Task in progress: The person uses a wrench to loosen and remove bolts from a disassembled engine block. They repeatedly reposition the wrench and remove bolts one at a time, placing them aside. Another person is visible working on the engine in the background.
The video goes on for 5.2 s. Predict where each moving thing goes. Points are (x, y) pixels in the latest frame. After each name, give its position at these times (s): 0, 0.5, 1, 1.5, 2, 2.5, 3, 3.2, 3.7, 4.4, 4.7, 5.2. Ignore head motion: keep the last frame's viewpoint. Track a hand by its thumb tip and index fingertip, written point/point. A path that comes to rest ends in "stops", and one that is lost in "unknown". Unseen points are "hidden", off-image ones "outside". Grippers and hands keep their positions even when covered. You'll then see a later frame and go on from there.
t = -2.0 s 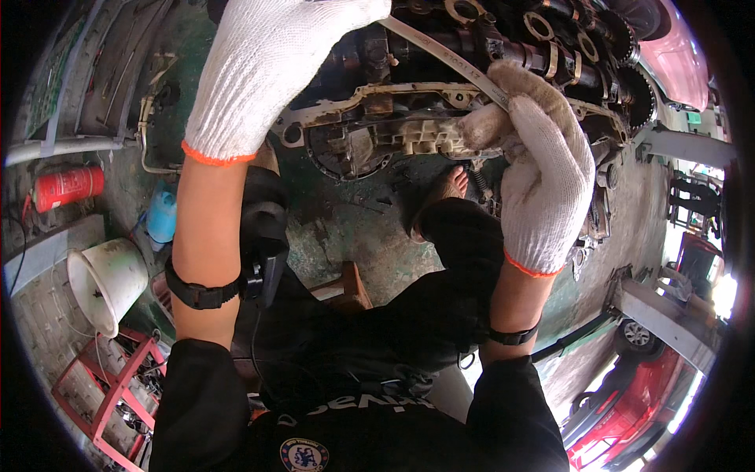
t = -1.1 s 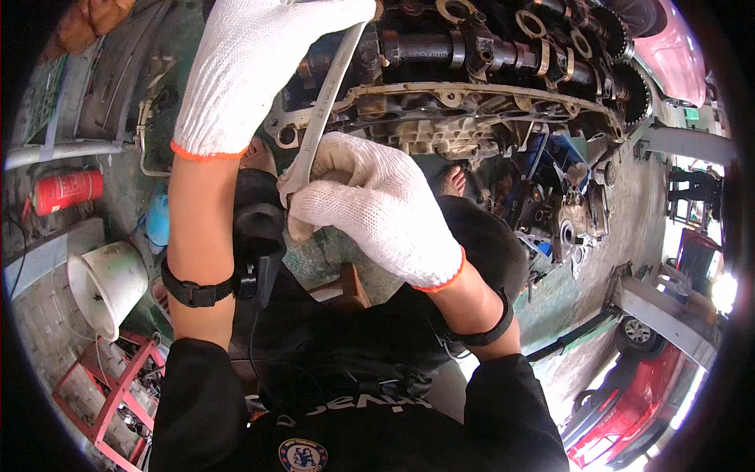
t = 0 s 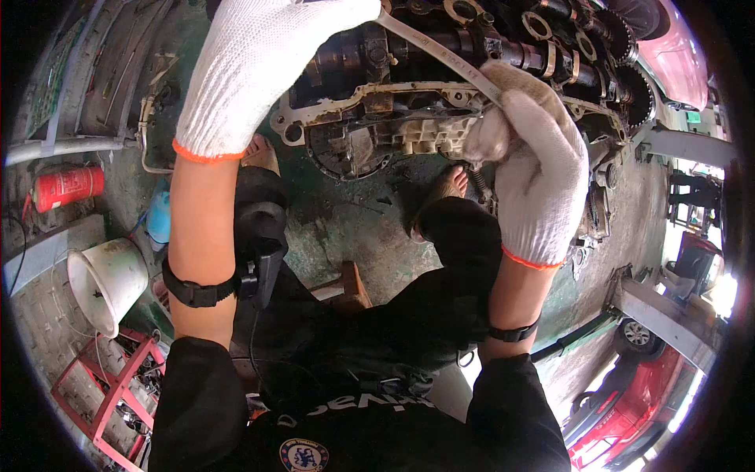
silver combination wrench: (460, 65) (386, 108) (373, 111) (424, 91) (437, 85) (335, 104) (454, 56) (468, 49) (442, 79) (371, 110) (388, 100) (467, 60)
left hand: (384, 9)/(371, 0) (389, 8)/outside (390, 11)/outside outside (394, 5)/outside outside (383, 3)/outside (390, 9)/(375, 2) (394, 8)/outside outside outside (395, 5)/outside
right hand: (520, 94)/(487, 70) (389, 158)/(365, 146) (356, 188)/(347, 167) (429, 131)/(406, 128) (465, 117)/(435, 111) (314, 161)/(302, 153) (511, 81)/(474, 53) (529, 85)/(505, 54) (468, 122)/(438, 127) (344, 170)/(346, 127) (384, 166)/(366, 125) (533, 89)/(499, 65)

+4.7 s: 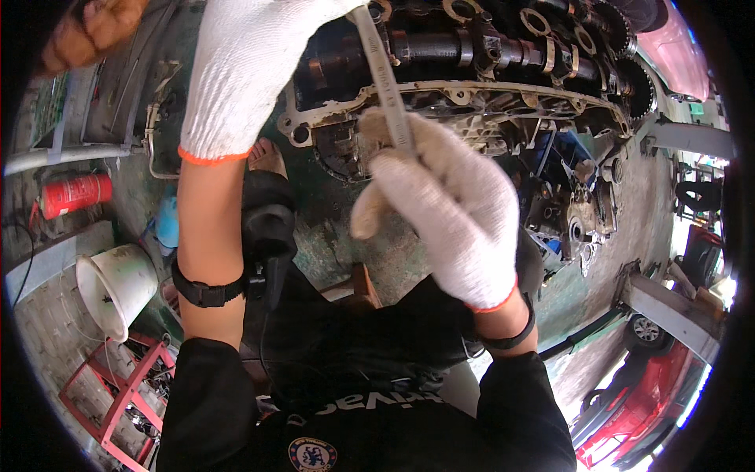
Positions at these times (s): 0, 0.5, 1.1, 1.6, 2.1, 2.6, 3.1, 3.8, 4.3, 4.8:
silver combination wrench: (390, 100) (466, 58) (345, 112) (384, 95) (445, 67) (458, 69) (346, 115) (449, 80) (466, 59) (385, 112)
left hand: outside (394, 7)/outside (397, 2)/outside (371, 2)/outside outside (405, 2)/(371, 13) outside/(368, 10) outside/(360, 11) (389, 3)/(357, 23) outside/(358, 15)
right hand: (389, 164)/(371, 125) (533, 84)/(499, 62) (324, 164)/(316, 146) (386, 139)/(369, 126) (501, 83)/(471, 75) (505, 80)/(470, 72) (317, 174)/(315, 157) (479, 87)/(449, 81) (526, 81)/(490, 64) (379, 151)/(367, 146)

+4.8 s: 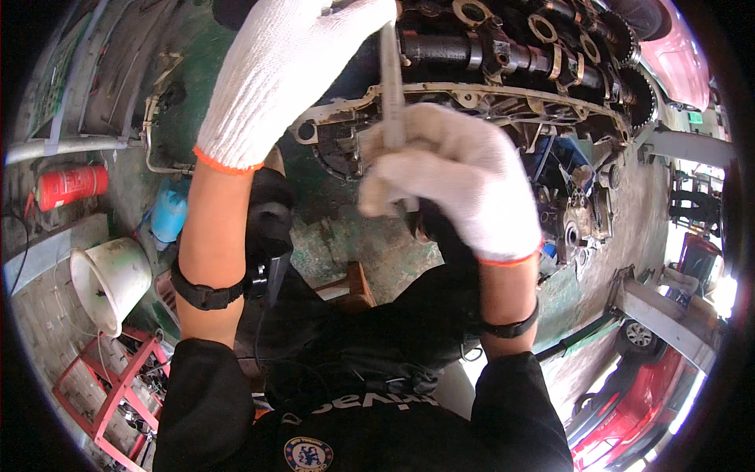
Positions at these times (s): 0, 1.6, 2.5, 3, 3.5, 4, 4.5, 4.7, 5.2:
silver combination wrench: (394, 112) (453, 78) (445, 92) (350, 112) (463, 81) (476, 66) (367, 111) (335, 105) (410, 91)
left hand: outside/(370, 13) (406, 0)/(374, 6) (412, 2)/(374, 15) outside/(376, 2) (406, 1)/(382, 12) (399, 6)/(374, 24) (410, 5)/(384, 15) outside/(379, 9) outside/(362, 12)
right hand: (387, 150)/(374, 146) (487, 86)/(458, 80) (459, 110)/(436, 112) (326, 176)/(310, 156) (490, 88)/(461, 81) (531, 85)/(497, 66) (341, 158)/(332, 140) (302, 172)/(301, 144) (397, 98)/(385, 114)

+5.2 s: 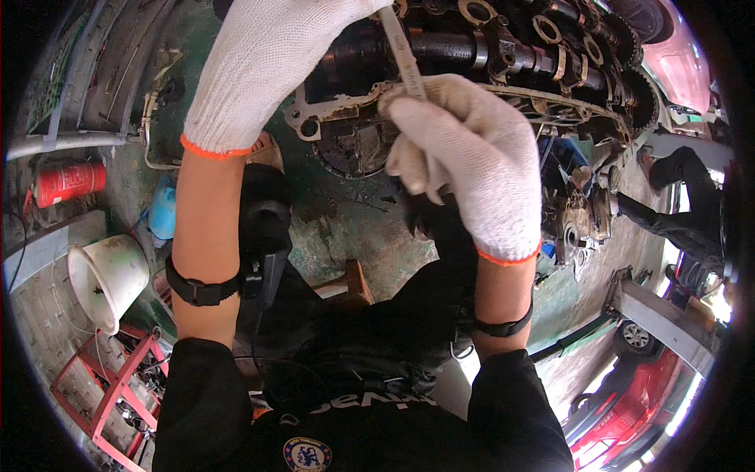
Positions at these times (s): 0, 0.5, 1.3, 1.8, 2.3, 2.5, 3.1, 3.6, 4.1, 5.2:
silver combination wrench: (414, 88) (452, 94) (335, 109) (364, 109) (413, 102) (445, 93) (380, 112) (377, 109) (476, 83) (448, 86)
left hand: outside/(366, 8) (413, 3)/(378, 20) (420, 1)/(396, 12) outside/(406, 5) outside outside/(392, 4) outside/(400, 8) outside/(394, 1) (420, 5)/(381, 12) outside/(374, 3)
right hand: (401, 95)/(388, 112) (468, 83)/(442, 80) (297, 182)/(285, 172) (333, 199)/(323, 181) (422, 171)/(403, 159) (475, 136)/(441, 136) (359, 170)/(339, 163) (352, 167)/(340, 156) (513, 97)/(472, 75) (440, 105)/(417, 114)

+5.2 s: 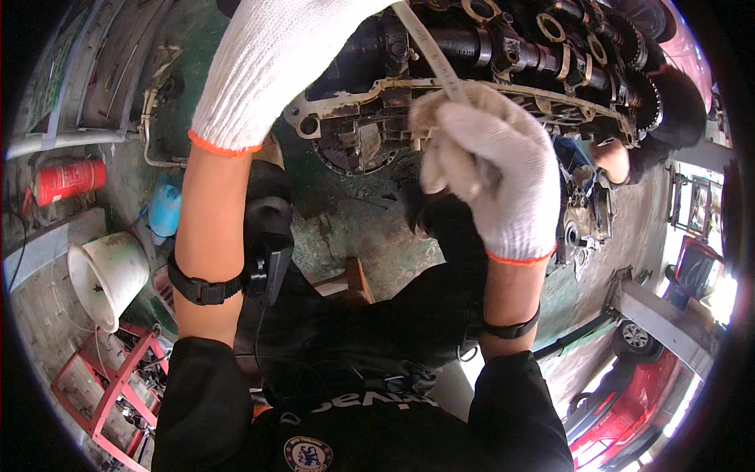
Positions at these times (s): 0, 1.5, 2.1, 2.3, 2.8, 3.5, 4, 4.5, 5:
silver combination wrench: (451, 83) (405, 106) (350, 104) (336, 104) (380, 97) (477, 66) (387, 107) (337, 103) (390, 66)
left hand: outside (423, 0)/(391, 4) outside/(391, 5) outside/(392, 8) outside outside outside/(395, 0) outside outside
right hand: (443, 102)/(419, 111) (369, 151)/(371, 155) (309, 168)/(306, 154) (300, 166)/(284, 154) (360, 157)/(341, 139) (523, 92)/(482, 84) (377, 150)/(356, 143) (292, 173)/(292, 161) (427, 125)/(403, 101)

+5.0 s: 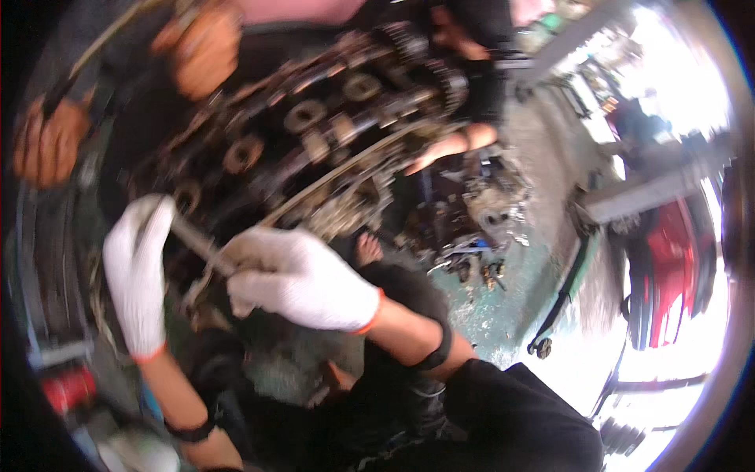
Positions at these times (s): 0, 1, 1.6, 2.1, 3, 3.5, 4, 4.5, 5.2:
silver combination wrench: (206, 250) (183, 258) (201, 251) (239, 215) (203, 261) (224, 252) (196, 226) (295, 200) (283, 204)
left hand: (158, 206)/(163, 206) (165, 205)/(169, 204) (156, 212)/(157, 205) (181, 204)/(170, 187) (157, 211)/(164, 178) (177, 203)/(169, 193) (154, 193)/(158, 196) (179, 208)/(168, 194) (172, 206)/(164, 197)
right hand: (239, 282)/(225, 269) (202, 325)/(199, 323) (219, 293)/(216, 297) (268, 208)/(256, 202) (217, 298)/(224, 310) (244, 285)/(233, 284) (212, 294)/(204, 287) (287, 230)/(277, 217) (279, 238)/(276, 246)

